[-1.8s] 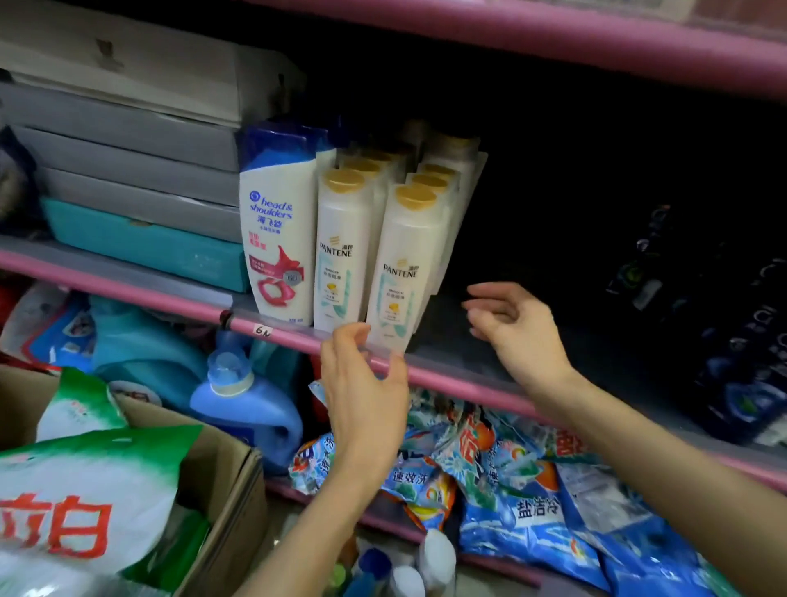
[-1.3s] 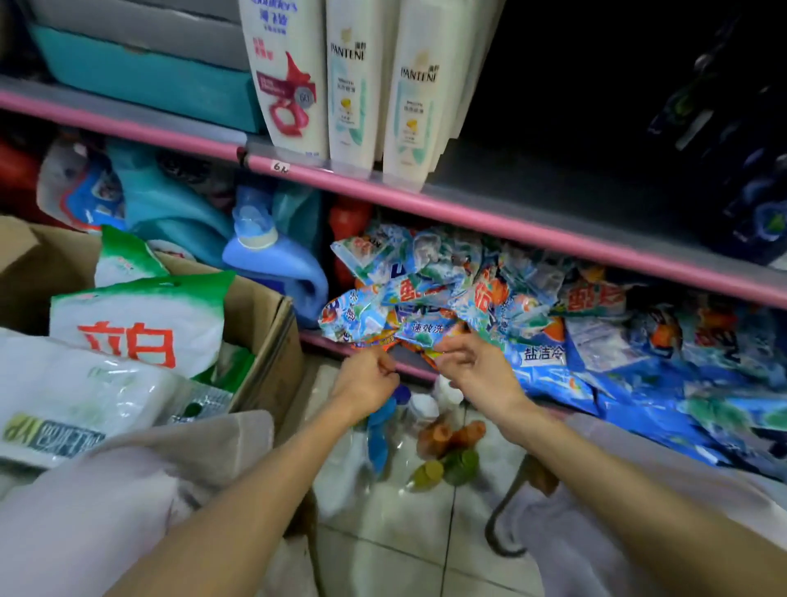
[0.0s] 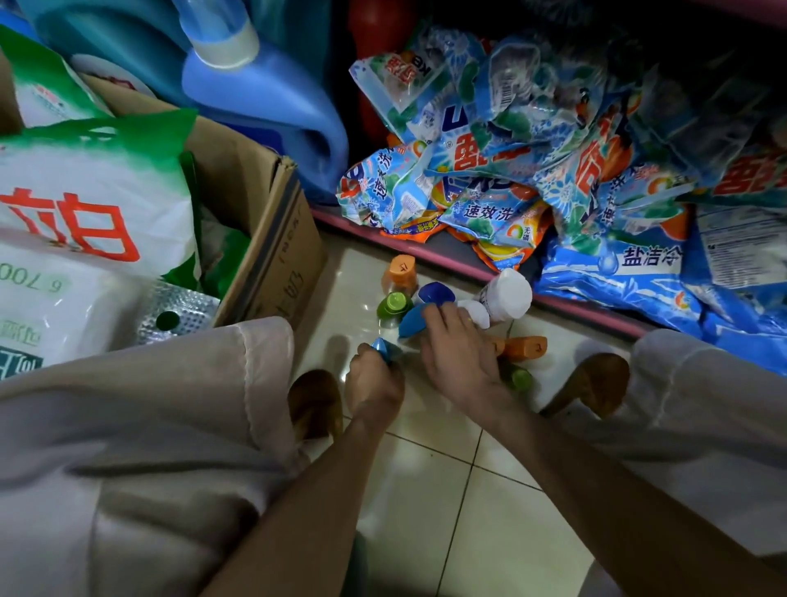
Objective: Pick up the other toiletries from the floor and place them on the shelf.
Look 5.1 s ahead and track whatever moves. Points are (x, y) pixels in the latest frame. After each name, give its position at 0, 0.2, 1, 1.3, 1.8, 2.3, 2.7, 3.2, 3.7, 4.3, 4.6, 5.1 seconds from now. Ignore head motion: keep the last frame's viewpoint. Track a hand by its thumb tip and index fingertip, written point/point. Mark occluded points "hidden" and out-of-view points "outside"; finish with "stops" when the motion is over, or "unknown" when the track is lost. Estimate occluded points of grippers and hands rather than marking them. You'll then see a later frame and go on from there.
light blue L'Oreal bottle: (385, 354) (381, 358) (381, 398) (326, 264) hidden hidden hidden hidden hidden hidden hidden hidden
light blue L'Oreal bottle: (414, 322) (411, 327) (446, 363) (668, 244) hidden hidden hidden hidden hidden hidden hidden hidden
left hand: (391, 360)/(374, 354) (387, 362)/(366, 356) (394, 338)/(367, 322) (388, 132)/(328, 160) outside unknown
right hand: (427, 334)/(422, 304) (435, 346)/(412, 295) (449, 333)/(468, 305) outside/(777, 158) unknown

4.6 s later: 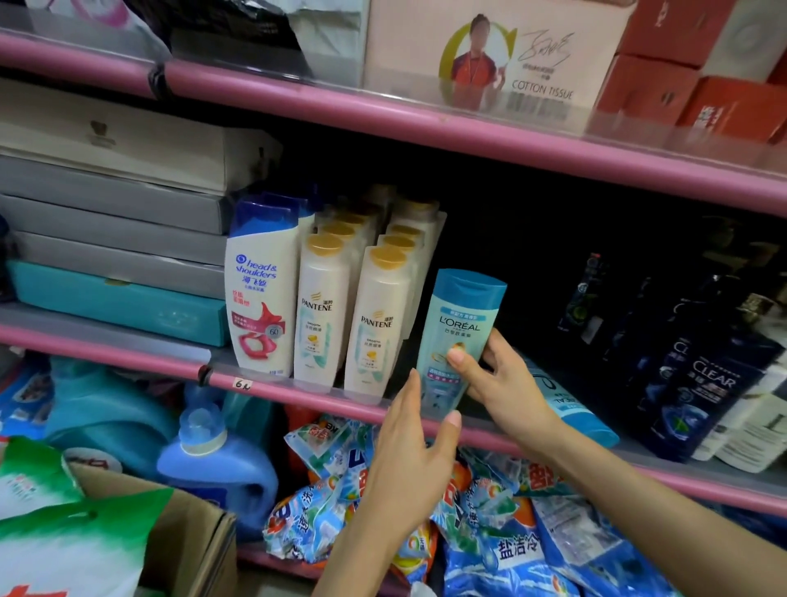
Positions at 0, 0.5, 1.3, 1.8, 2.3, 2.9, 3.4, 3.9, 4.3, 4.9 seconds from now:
light blue L'Oreal bottle: (568, 404) (568, 404) (568, 404) (568, 404) (568, 404) (568, 404) (539, 382) (646, 459) (549, 490) (542, 504)
left hand: (460, 408)/(418, 356) (389, 383)/(353, 348) (390, 386)/(341, 354) (403, 389)/(376, 355) (428, 422)/(403, 368) (426, 410)/(413, 369) (451, 430)/(461, 408) (518, 489)/(487, 397) (568, 561)/(524, 479) (563, 556)/(516, 481)
right hand: (450, 350)/(451, 326) (477, 263)/(498, 236) (364, 270)/(385, 249) (445, 264)/(470, 233) (436, 391)/(436, 369) (439, 388)/(447, 365) (550, 415)/(553, 369) (651, 434)/(588, 395) (588, 400)/(497, 443) (561, 382)/(538, 432)

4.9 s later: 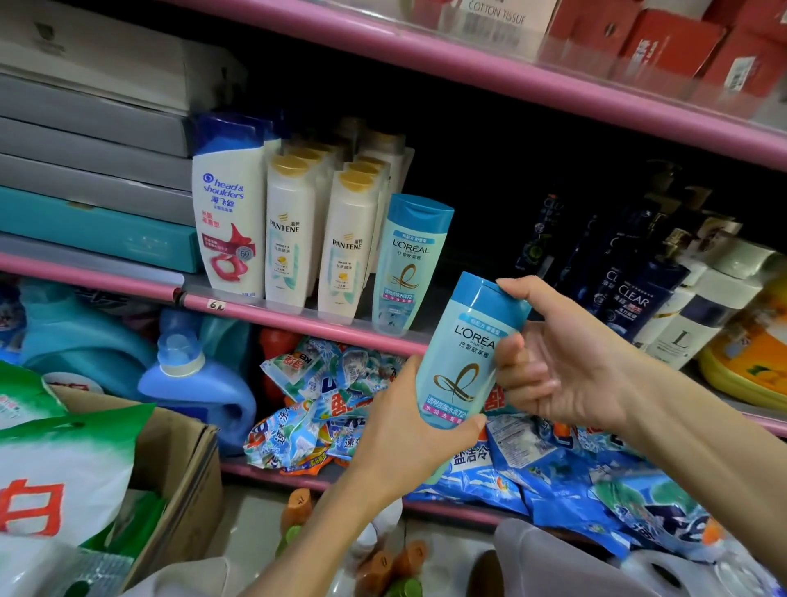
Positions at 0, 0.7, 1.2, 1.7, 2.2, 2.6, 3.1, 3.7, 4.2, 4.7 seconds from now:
light blue L'Oreal bottle: (465, 367) (530, 253) (446, 236) (427, 200) (423, 198) stops
left hand: (487, 421)/(456, 372) (402, 321)/(362, 297) (429, 322)/(366, 296) (427, 325)/(372, 300) (421, 323)/(374, 301) (419, 325)/(372, 301) (417, 322)/(371, 298) (415, 321)/(371, 294) (385, 373)/(382, 361) (348, 527)/(349, 528)
right hand: (493, 283)/(471, 324) (502, 270)/(511, 259) (413, 307)/(415, 284) (403, 303)/(403, 279) (401, 305)/(400, 281) (401, 303)/(398, 282) (399, 303)/(398, 283) (399, 303)/(399, 283) (459, 335)/(457, 318) (385, 505)/(382, 491)

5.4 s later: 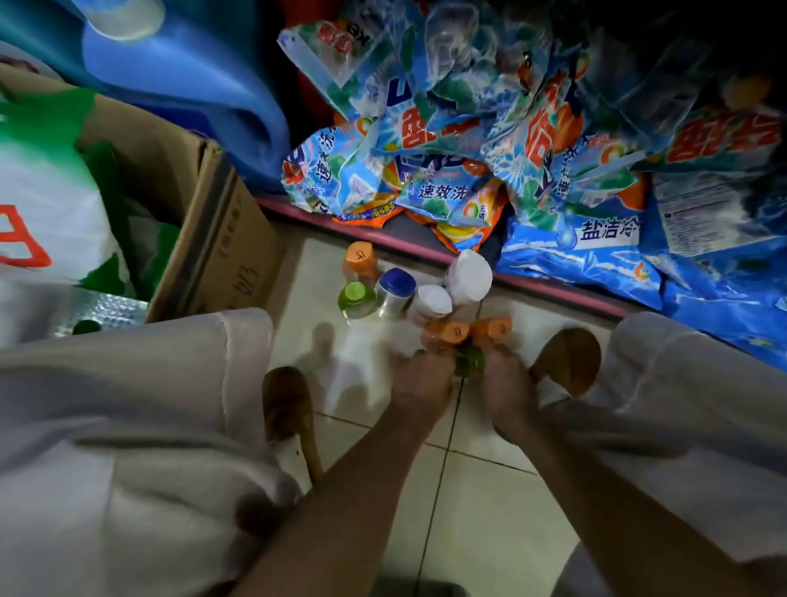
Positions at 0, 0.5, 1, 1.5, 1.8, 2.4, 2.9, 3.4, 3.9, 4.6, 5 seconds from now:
green shampoo bottle: (467, 361) (468, 382) (689, 421) hidden hidden hidden outside outside hidden hidden hidden
left hand: (448, 370)/(450, 351) (424, 371)/(421, 356) (431, 261)/(407, 235) unknown
right hand: (478, 359)/(471, 339) (478, 380)/(484, 357) (720, 327)/(742, 275) unknown

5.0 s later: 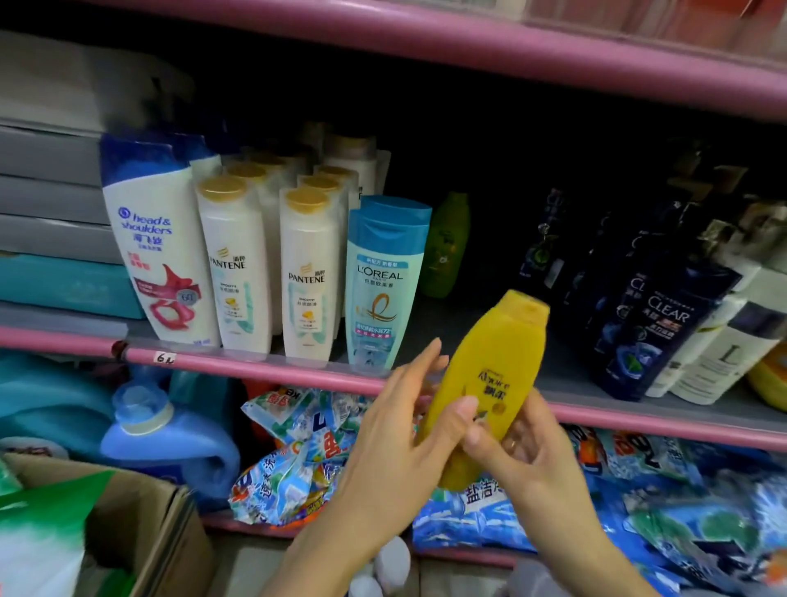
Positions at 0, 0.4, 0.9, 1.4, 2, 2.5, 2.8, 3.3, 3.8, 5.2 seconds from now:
yellow shampoo bottle: (487, 386) (488, 268) (454, 260) (438, 253) stops
left hand: (477, 404)/(445, 329) (495, 336)/(446, 267) (467, 297)/(428, 270) (449, 294)/(407, 265) (447, 296)/(411, 271) (447, 296)/(412, 271) (453, 303)/(405, 276) (500, 362)/(478, 335) (341, 552)/(354, 538) outside/(292, 595)
right hand: (454, 434)/(466, 378) (466, 305)/(478, 281) (475, 274)/(478, 264) (436, 287)/(438, 266) (441, 294)/(440, 270) (439, 292)/(439, 263) (446, 293)/(445, 266) (499, 357)/(491, 339) (424, 556)/(417, 546) outside

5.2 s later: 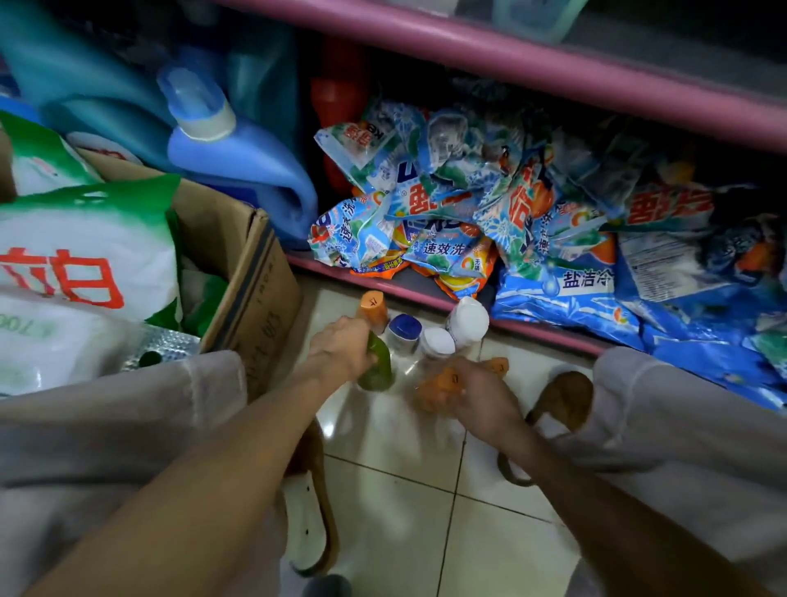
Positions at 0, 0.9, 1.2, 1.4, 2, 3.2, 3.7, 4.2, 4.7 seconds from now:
orange shampoo bottle: (440, 386) (532, 382) (748, 221) hidden outside outside outside outside outside
green shampoo bottle: (375, 363) (435, 252) (433, 222) (442, 153) outside outside outside outside (654, 222)
left hand: (376, 354)/(372, 328) (457, 149)/(451, 80) (459, 113)/(471, 34) (458, 61)/outside outside outside outside outside (684, 165)/outside
right hand: (438, 393)/(439, 369) (561, 226)/(586, 205) (766, 36)/outside unknown

